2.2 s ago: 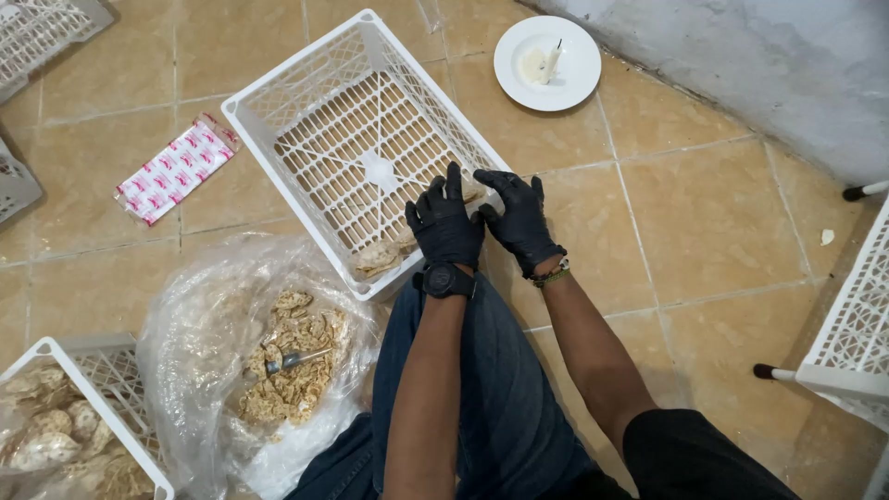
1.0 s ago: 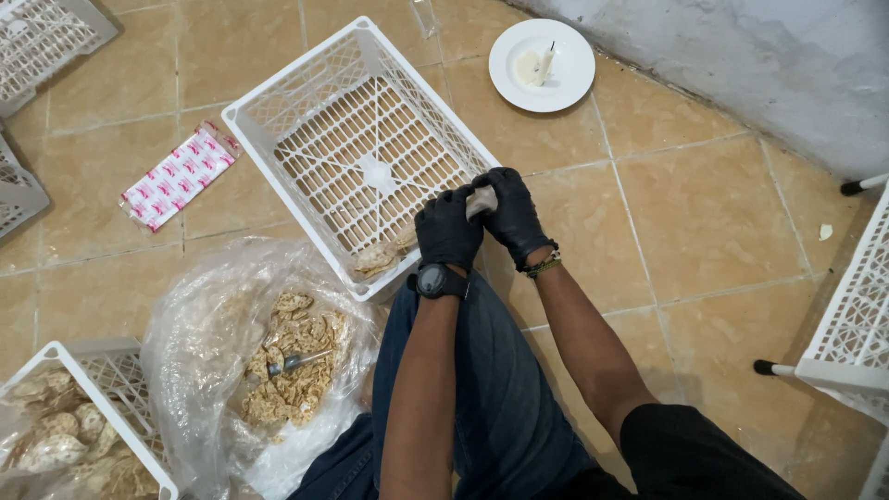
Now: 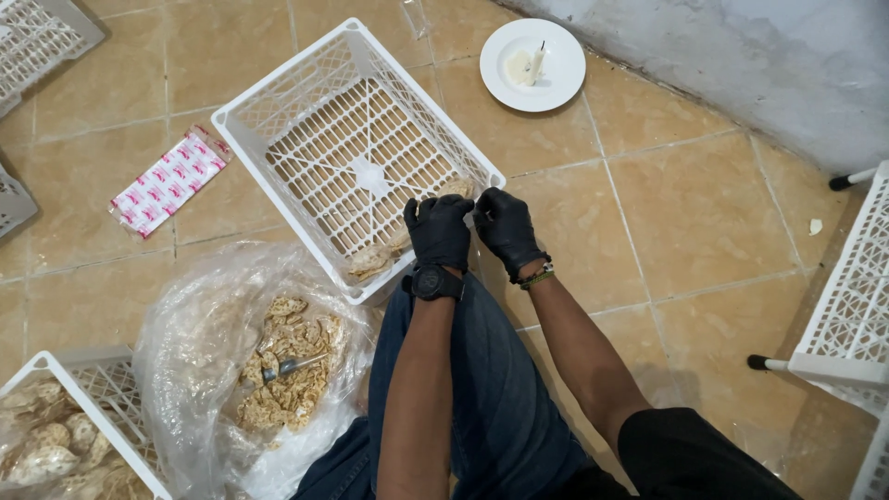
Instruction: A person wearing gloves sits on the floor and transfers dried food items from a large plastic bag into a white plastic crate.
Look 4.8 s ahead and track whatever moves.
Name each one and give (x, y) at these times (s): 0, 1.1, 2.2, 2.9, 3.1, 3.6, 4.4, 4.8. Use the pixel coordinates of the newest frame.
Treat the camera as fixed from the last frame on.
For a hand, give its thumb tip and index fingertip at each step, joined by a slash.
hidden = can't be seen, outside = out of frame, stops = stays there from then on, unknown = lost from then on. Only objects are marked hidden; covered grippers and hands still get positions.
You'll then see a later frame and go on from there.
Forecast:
left hand: (460, 214)/(470, 202) (470, 217)/(465, 205) (321, 413)/(302, 393) (327, 399)/(316, 404) (342, 406)/(330, 418) (328, 403)/(321, 413) stops
right hand: (475, 210)/(478, 206) (469, 214)/(471, 202) (306, 385)/(288, 376) (340, 403)/(345, 394) (329, 399)/(328, 392) (339, 396)/(339, 388) (340, 390)/(347, 378) (337, 383)/(348, 380)

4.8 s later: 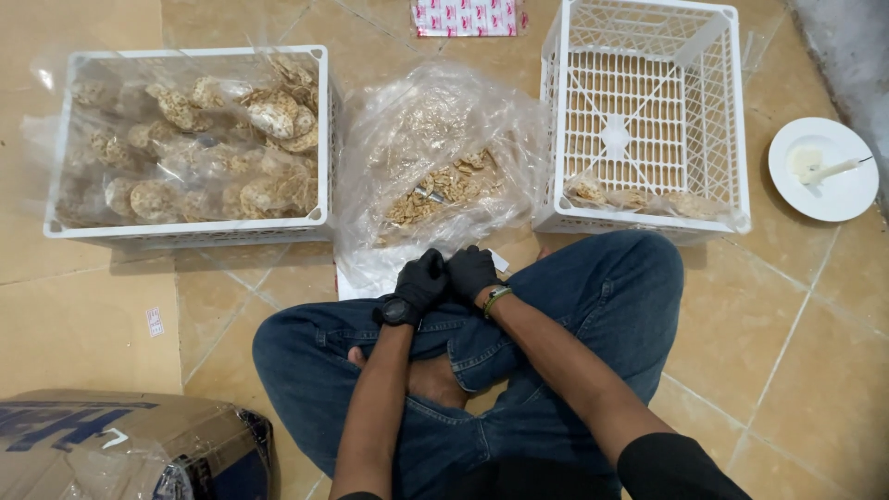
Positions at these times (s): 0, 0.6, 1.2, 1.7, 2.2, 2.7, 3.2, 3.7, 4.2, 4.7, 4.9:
small clear plastic pouch: hidden hidden hidden (445, 273) (452, 245) (446, 207) (424, 212) (432, 249) (448, 234) (431, 250) (443, 246)
left hand: (450, 270)/(440, 267) (449, 266)/(438, 267) (447, 267)/(436, 266) (438, 271)/(435, 265) (451, 267)/(433, 251) (452, 270)/(440, 267) (409, 231)/(413, 227) (390, 244)/(390, 204) (431, 246)/(421, 225) (421, 232)/(417, 236) (437, 246)/(435, 244)
right hand: (453, 259)/(461, 264) (445, 262)/(454, 266) (445, 274)/(451, 275) (433, 260)/(438, 262) (473, 218)/(472, 220) (498, 200)/(490, 206) (458, 225)/(460, 223) (456, 221)/(457, 245) (488, 203)/(479, 216) (435, 232)/(442, 235) (461, 216)/(464, 218)

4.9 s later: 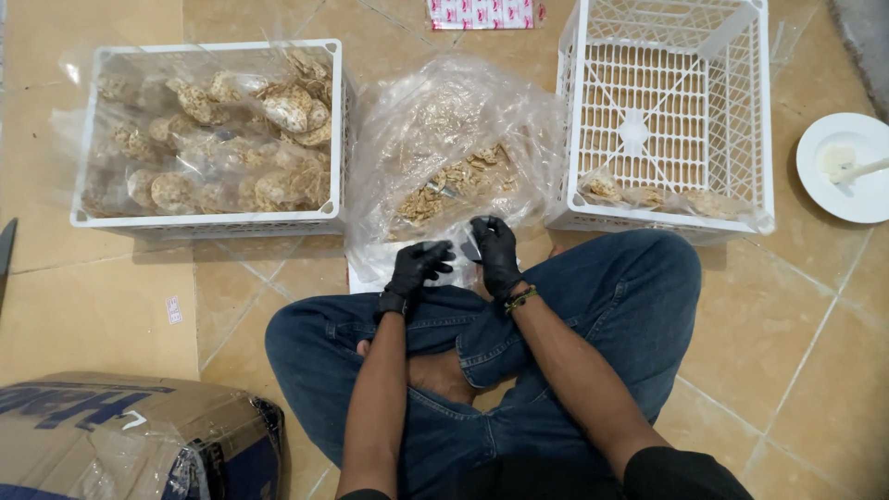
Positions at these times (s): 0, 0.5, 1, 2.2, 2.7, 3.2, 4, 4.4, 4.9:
small clear plastic pouch: (456, 246) (449, 248) (445, 250) (440, 251) (438, 244) (440, 226) (432, 228) (441, 226) (446, 228)
left hand: (449, 246)/(448, 244) (437, 233)/(442, 252) (459, 257)/(444, 226) (457, 254)/(430, 219) (449, 254)/(428, 218) (437, 249)/(428, 220) (426, 236)/(417, 235) (451, 253)/(441, 248) (440, 248)/(436, 249)
right hand: (475, 216)/(477, 218) (461, 220)/(460, 230) (448, 234)/(465, 251) (444, 249)/(444, 239) (443, 246)/(440, 240) (449, 235)/(451, 228) (443, 259)/(435, 243) (452, 237)/(441, 219) (445, 241)/(447, 215)

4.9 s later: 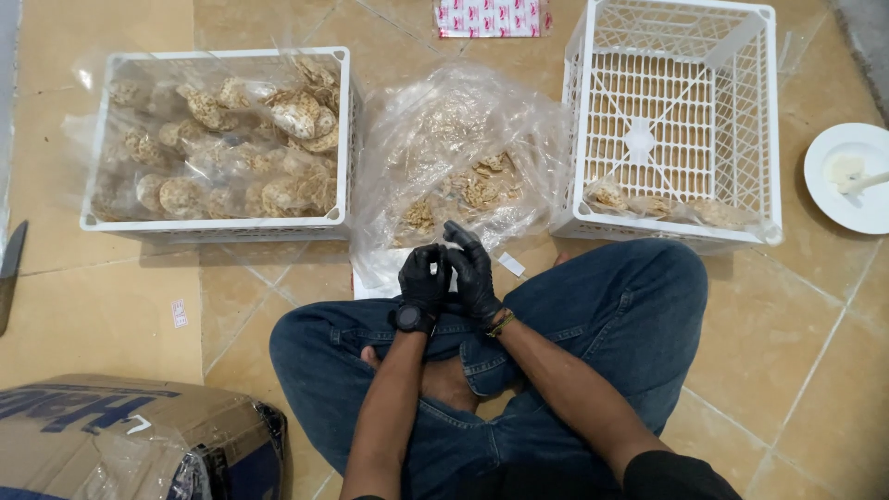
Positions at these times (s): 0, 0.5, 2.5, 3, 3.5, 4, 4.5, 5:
small clear plastic pouch: (449, 231) (450, 229) (442, 236) (388, 183) (402, 231) (431, 225) (434, 209) (422, 220)
left hand: (443, 251)/(439, 251) (459, 266)/(459, 260) (423, 212)/(434, 218) (345, 153)/(376, 160) (372, 193)/(407, 204) (401, 196)/(431, 205) (396, 195)/(428, 194) (390, 207)/(403, 206)
right hand: (448, 244)/(450, 217) (432, 262)/(429, 227) (411, 257)/(418, 235) (437, 251)/(445, 234) (439, 271)/(446, 257) (470, 182)/(469, 175) (458, 170)/(465, 162) (455, 200)/(458, 194)

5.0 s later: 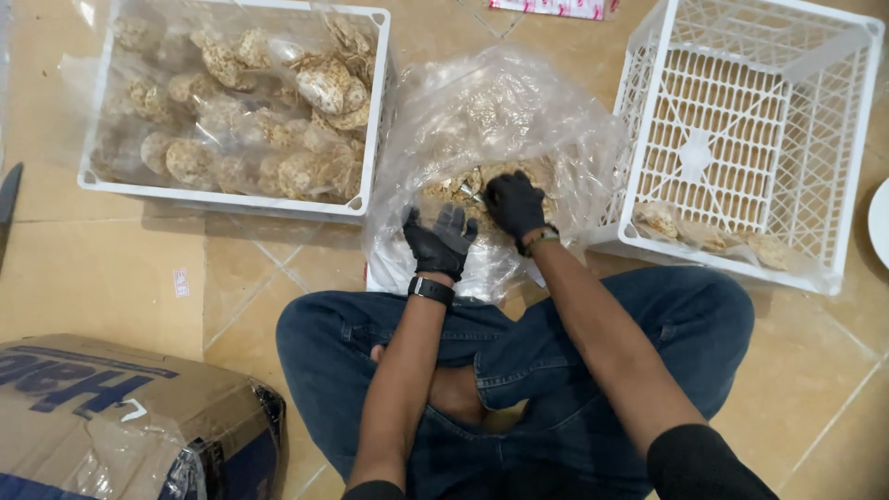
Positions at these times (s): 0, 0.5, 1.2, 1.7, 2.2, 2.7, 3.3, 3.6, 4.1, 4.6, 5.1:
round tan cracker: hidden (495, 191) (491, 240) (463, 215) (425, 214) (419, 214) (413, 217) (417, 215) (416, 215) (425, 212) (431, 212)
round tan cracker: hidden hidden hidden hidden hidden hidden (504, 196) (516, 198) (505, 211) (466, 226) (476, 232)
left hand: (415, 205)/(428, 203) (409, 212)/(432, 211) (411, 218)/(428, 199) (437, 215)/(454, 201) (403, 210)/(434, 207) (405, 214)/(413, 203) (404, 220)/(413, 208) (402, 218)/(409, 205) (400, 217)/(408, 205) (414, 220)/(409, 208) (423, 220)/(407, 216)
right hand: (484, 201)/(488, 194) (509, 204)/(513, 176) (509, 232)/(511, 228) (492, 234)/(486, 231) (463, 267)/(468, 260) (519, 210)/(518, 193) (505, 201)/(510, 194) (526, 203)/(530, 196) (524, 210)/(526, 196) (488, 226)/(488, 215) (485, 226)/(488, 211)

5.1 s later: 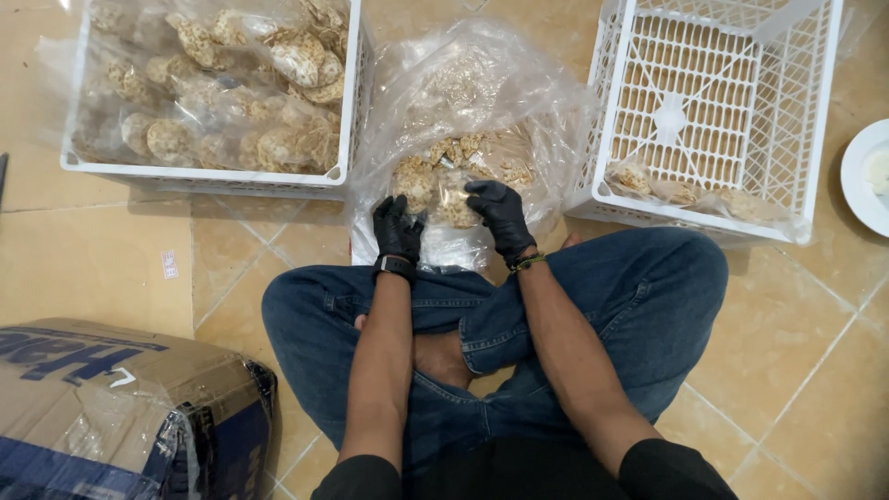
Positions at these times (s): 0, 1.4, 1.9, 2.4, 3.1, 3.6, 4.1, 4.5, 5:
small clear plastic pouch: (435, 193) (439, 193) (439, 194) (437, 193) (436, 200) (433, 194) (402, 198) (378, 209) (435, 190)
round tan cracker: (456, 203) (443, 193) (442, 194) (440, 192) (429, 200) (422, 193) (393, 204) (371, 211) (412, 193)
left hand: (406, 197)/(390, 195) (424, 203)/(414, 189) (416, 196)/(406, 188) (422, 191)/(413, 186) (398, 192)/(405, 185) (403, 190)/(403, 187) (379, 201)/(385, 198) (352, 203)/(361, 196) (399, 196)/(401, 189)
right hand: (464, 196)/(467, 181) (462, 193)/(467, 183) (456, 199)/(461, 187) (457, 191)/(460, 177) (448, 196)/(448, 185) (444, 194)/(440, 188) (514, 160)/(509, 162) (452, 197)/(454, 190) (480, 172)/(476, 157)

